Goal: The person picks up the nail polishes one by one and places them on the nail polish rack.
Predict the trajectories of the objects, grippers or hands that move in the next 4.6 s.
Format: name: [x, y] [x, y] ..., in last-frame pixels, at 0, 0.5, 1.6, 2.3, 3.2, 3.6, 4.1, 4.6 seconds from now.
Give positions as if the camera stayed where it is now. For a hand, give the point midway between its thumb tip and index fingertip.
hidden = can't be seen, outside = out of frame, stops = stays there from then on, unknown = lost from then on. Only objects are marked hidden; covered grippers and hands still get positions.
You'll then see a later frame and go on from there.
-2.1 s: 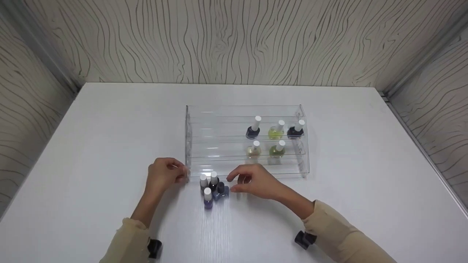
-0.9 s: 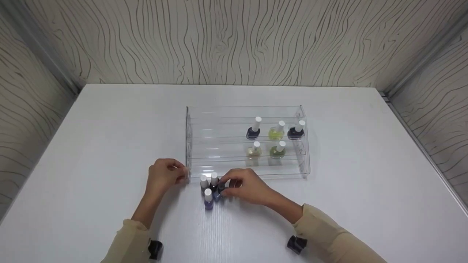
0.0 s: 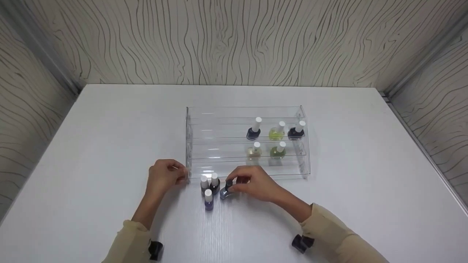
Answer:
blue nail polish with black cap: [227, 189] [239, 179] [273, 159] [293, 151] [302, 144] [301, 145] [299, 146] [298, 148]
right hand: [233, 191] [247, 182] [281, 162] [302, 154] [310, 145] [309, 147] [308, 148] [306, 150]

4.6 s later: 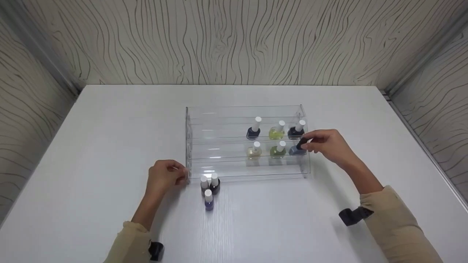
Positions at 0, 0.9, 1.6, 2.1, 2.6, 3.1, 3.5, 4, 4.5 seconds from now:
right hand: [307, 150] [306, 151] [306, 151] [309, 150] [314, 147] [309, 146] [299, 151] [284, 161] [268, 172]

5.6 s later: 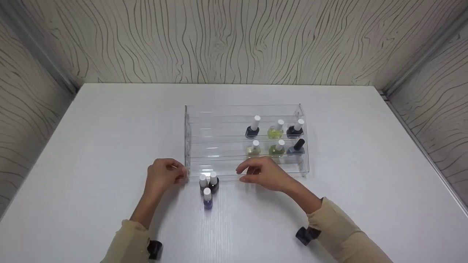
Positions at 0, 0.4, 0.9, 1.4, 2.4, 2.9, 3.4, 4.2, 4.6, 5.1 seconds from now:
black nail polish with white cap: [214, 182] [214, 182] [214, 182] [214, 182] [214, 183] [215, 184] [218, 185] [224, 181] [229, 179] [239, 173]
right hand: [244, 182] [238, 184] [229, 185] [223, 184] [220, 186] [221, 187] [222, 188] [229, 184] [234, 182] [246, 175]

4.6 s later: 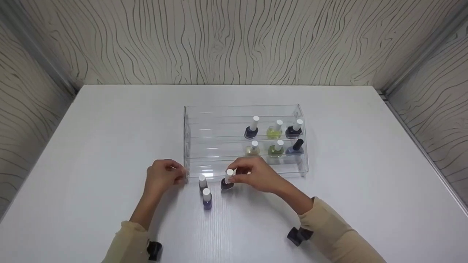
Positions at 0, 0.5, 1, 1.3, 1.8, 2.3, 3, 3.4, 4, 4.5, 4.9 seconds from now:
black nail polish with white cap: [228, 180] [238, 174] [251, 165] [256, 163] [256, 165] stops
right hand: [234, 183] [245, 176] [258, 168] [263, 165] [264, 167] [263, 169] [261, 169] [261, 170] [262, 169] [265, 168] [267, 164]

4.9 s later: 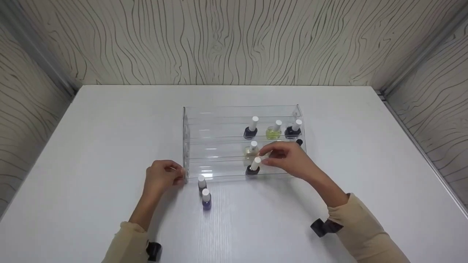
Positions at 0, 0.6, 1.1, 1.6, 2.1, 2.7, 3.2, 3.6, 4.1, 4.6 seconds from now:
purple nail polish with white cap: [206, 199] [206, 199] [206, 199] [206, 199] [206, 199] [206, 200] [209, 200] [211, 199] [215, 189] [231, 172]
right hand: [267, 165] [262, 163] [249, 172] [233, 184] [221, 197] [211, 201] [213, 202] [215, 202] [221, 192] [239, 176]

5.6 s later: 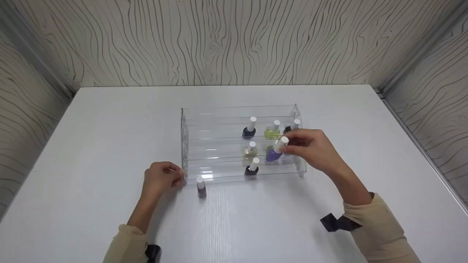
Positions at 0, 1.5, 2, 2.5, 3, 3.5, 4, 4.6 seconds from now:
purple nail polish with white cap: [277, 150] [277, 165] stops
right hand: [286, 152] [284, 167] [284, 169] [285, 170] [286, 170] [286, 169] [288, 165] [287, 157]

